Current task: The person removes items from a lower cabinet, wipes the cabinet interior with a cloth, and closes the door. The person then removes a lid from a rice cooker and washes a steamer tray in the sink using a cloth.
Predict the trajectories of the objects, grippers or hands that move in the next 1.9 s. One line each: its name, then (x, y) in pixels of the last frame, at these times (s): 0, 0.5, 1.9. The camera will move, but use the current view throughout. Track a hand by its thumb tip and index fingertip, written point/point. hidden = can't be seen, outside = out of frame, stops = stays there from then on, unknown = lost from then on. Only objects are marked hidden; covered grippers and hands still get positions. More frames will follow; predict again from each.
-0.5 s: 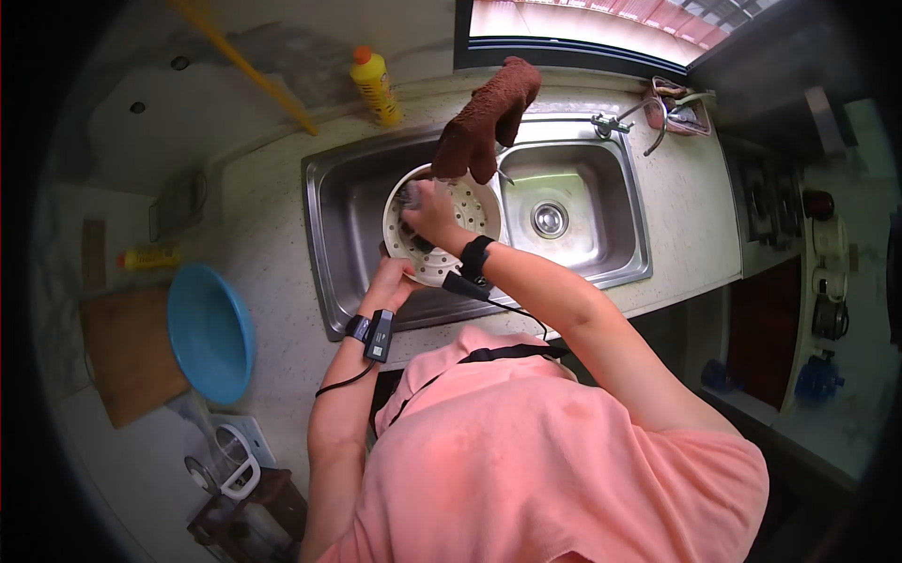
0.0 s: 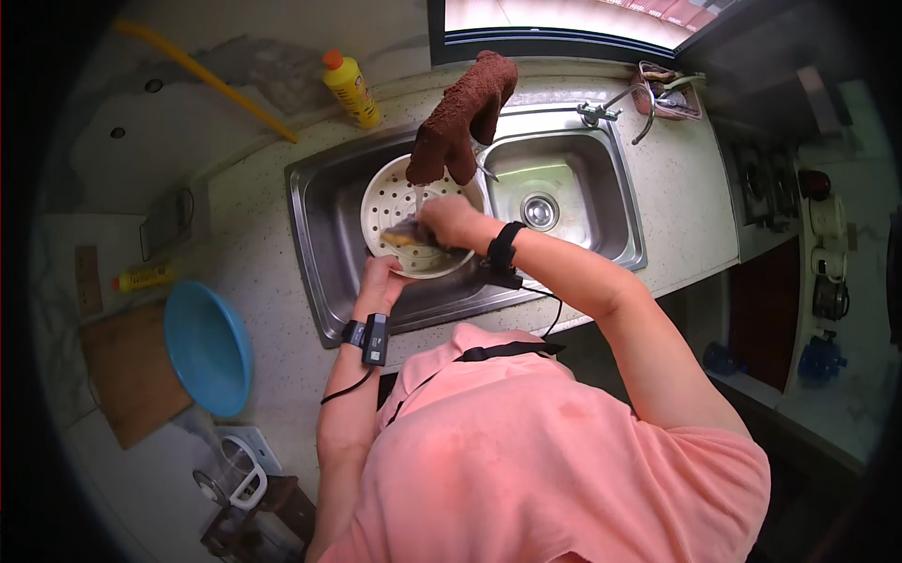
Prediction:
left hand: (400, 266)/(403, 233) (396, 270)/(400, 237) (381, 259)/(364, 232)
right hand: (443, 232)/(429, 227) (395, 210)/(398, 187) (416, 242)/(422, 240)

